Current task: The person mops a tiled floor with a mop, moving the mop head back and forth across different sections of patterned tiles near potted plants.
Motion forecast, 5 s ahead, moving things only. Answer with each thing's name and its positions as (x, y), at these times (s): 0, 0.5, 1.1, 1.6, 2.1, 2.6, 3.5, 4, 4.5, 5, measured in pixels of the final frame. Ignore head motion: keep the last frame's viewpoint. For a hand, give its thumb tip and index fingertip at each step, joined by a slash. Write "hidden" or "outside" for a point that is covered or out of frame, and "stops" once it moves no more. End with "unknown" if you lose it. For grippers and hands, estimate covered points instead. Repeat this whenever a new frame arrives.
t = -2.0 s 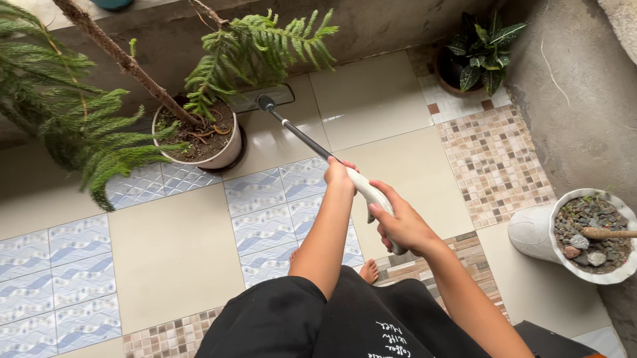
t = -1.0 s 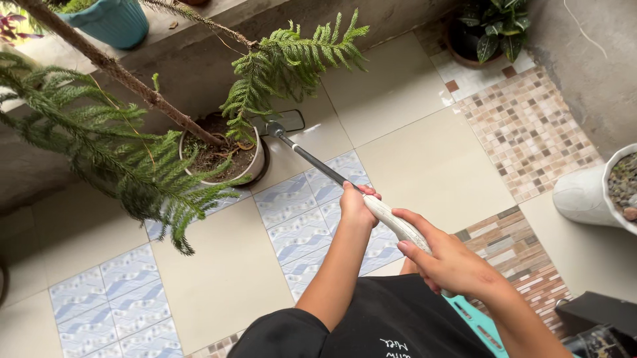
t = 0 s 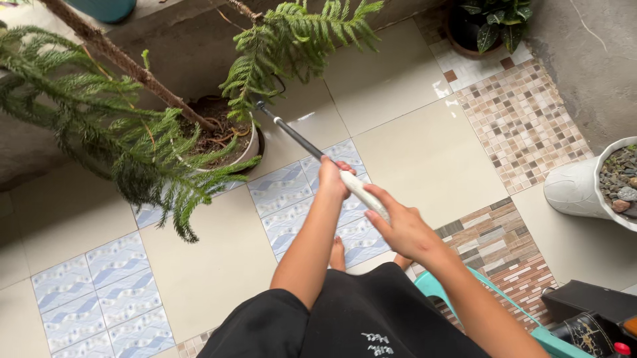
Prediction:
flat spray mop with grey pole and white handle: (313, 150) (314, 152) (317, 149) (334, 160) (356, 167) (335, 173) (349, 224) (340, 212) (360, 218) (390, 214)
left hand: (322, 158)/(337, 164) (327, 158)/(341, 167) (332, 156)/(347, 165) (353, 169)/(373, 177) (375, 179)/(400, 187) (342, 185)/(365, 193) (365, 229)/(386, 245) (355, 217)/(367, 225) (394, 235)/(391, 235) (427, 241)/(422, 240)
right hand: (363, 214)/(363, 188) (369, 224)/(372, 196) (374, 226)/(376, 197) (400, 239)/(404, 207) (439, 256)/(442, 219) (400, 265)/(394, 234) (430, 340)/(422, 299) (395, 317)/(396, 286) (422, 332)/(429, 302) outside/(471, 315)

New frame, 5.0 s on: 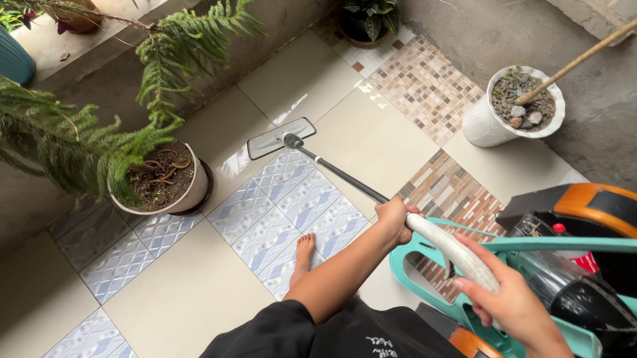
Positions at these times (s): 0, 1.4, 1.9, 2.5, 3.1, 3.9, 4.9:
flat spray mop with grey pole and white handle: (360, 186) (363, 119) (346, 106) (360, 143) (347, 174) (348, 173) (403, 148)
left hand: (398, 200)/(394, 202) (398, 150)/(399, 157) (369, 134)/(371, 141) (383, 179)/(386, 185) (368, 211)/(370, 220) (364, 201)/(365, 207) (401, 201)/(399, 208)
right hand: (453, 280)/(456, 237) (420, 188)/(435, 165) (363, 169)/(383, 146) (370, 217)/(397, 203) (316, 259)/(352, 250) (308, 237)/(301, 241) (348, 223)/(333, 226)

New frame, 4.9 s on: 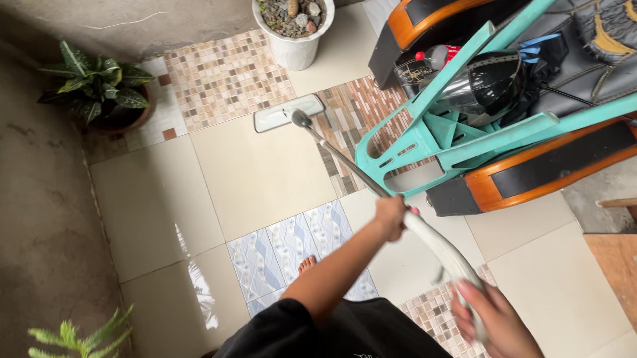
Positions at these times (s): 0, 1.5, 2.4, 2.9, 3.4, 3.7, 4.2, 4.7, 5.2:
flat spray mop with grey pole and white handle: (362, 176) (359, 182) (370, 252) (383, 279) (389, 250) (404, 243) (416, 261) (409, 282) (429, 298)
left hand: (402, 198)/(405, 202) (382, 205)/(383, 210) (388, 269)/(387, 276) (403, 304)/(401, 309) (403, 260)/(405, 266) (422, 252)/(420, 257) (432, 259)/(434, 267) (413, 270)/(413, 276) (446, 286)/(441, 288)
right hand: (461, 282)/(454, 297) (395, 283)/(386, 295) outside outside outside outside outside outside outside

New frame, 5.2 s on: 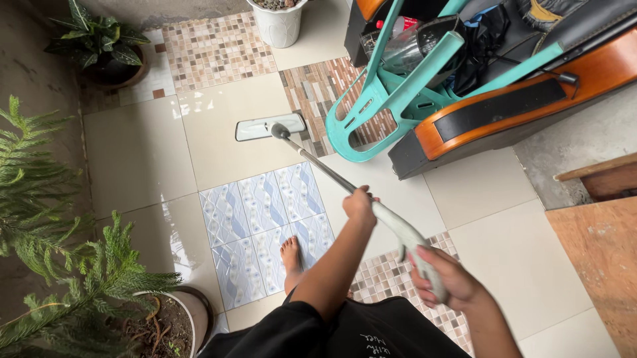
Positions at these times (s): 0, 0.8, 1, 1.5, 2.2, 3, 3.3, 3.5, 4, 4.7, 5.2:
flat spray mop with grey pole and white handle: (336, 178) (339, 160) (311, 147) (295, 131) (267, 125) (326, 166) (340, 176) (313, 184) (373, 183) (384, 180) (361, 174)
left hand: (366, 189)/(363, 193) (378, 164)/(377, 172) (344, 153)/(344, 158) (335, 137)/(333, 146) (301, 125)/(303, 133) (348, 161)/(353, 162) (355, 168)/(367, 170) (320, 181)/(331, 185) (387, 179)/(408, 180) (393, 181)/(415, 184) (370, 178)/(390, 186)
right hand: (419, 247)/(409, 263) (428, 204)/(424, 189) (379, 189)/(376, 172) (372, 150)/(366, 140) (337, 133)/(333, 126) (432, 177)/(416, 166) (456, 184)/(439, 172) (407, 209)/(396, 192) (511, 226)/(496, 198) (520, 236)/(501, 205) (466, 237)/(456, 211)

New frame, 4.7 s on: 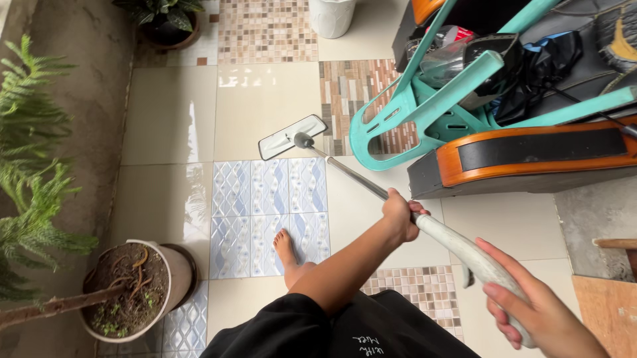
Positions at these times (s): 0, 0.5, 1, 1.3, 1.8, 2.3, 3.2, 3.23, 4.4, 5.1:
flat spray mop with grey pole and white handle: (371, 186) (351, 174) (339, 145) (341, 142) (323, 118) (332, 125) (318, 173) (316, 174) (332, 294) (311, 299)
left hand: (388, 192)/(409, 201) (366, 182)/(384, 196) (350, 158)/(363, 174) (364, 166)/(373, 181) (339, 138)/(343, 151) (350, 148)/(354, 161) (337, 204)/(336, 184) (337, 208)/(336, 187) outside/(356, 325) outside/(335, 318)
right hand: (484, 287)/(478, 248) (425, 269)/(428, 239) (365, 229)/(375, 202) (382, 232)/(395, 211) (326, 189)/(343, 174) (340, 199)/(357, 189) (321, 271)/(339, 254) (319, 276)/(337, 260) outside outside

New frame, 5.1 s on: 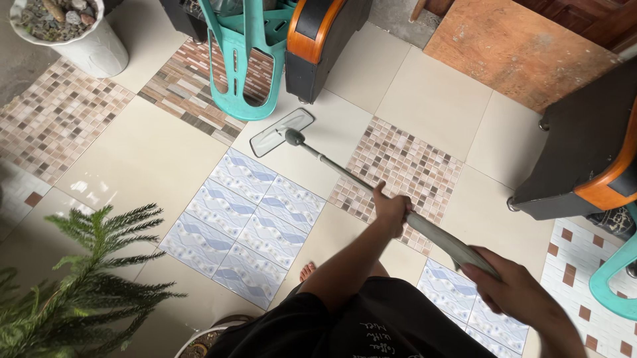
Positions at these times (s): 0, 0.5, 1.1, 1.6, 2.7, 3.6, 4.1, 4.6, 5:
flat spray mop with grey pole and white handle: (363, 185) (381, 185) (412, 176) (435, 168) (469, 149) (454, 97) (467, 105) (450, 78) (493, 77)
left hand: (408, 206)/(384, 185) (428, 199)/(401, 183) (450, 191)/(422, 174) (468, 185)/(443, 167) (498, 174)/(472, 158) (475, 125)/(455, 113) (510, 129)/(482, 119) (470, 99)/(442, 96) (515, 97)/(475, 104)
right hand: (464, 271)/(464, 268) (504, 251)/(502, 254) (527, 238)/(523, 241) (552, 241)/(543, 237) (592, 229)/(575, 206) (546, 153)/(536, 132) (591, 164)/(580, 155) (544, 116)/(529, 107) (633, 100)/(602, 95)

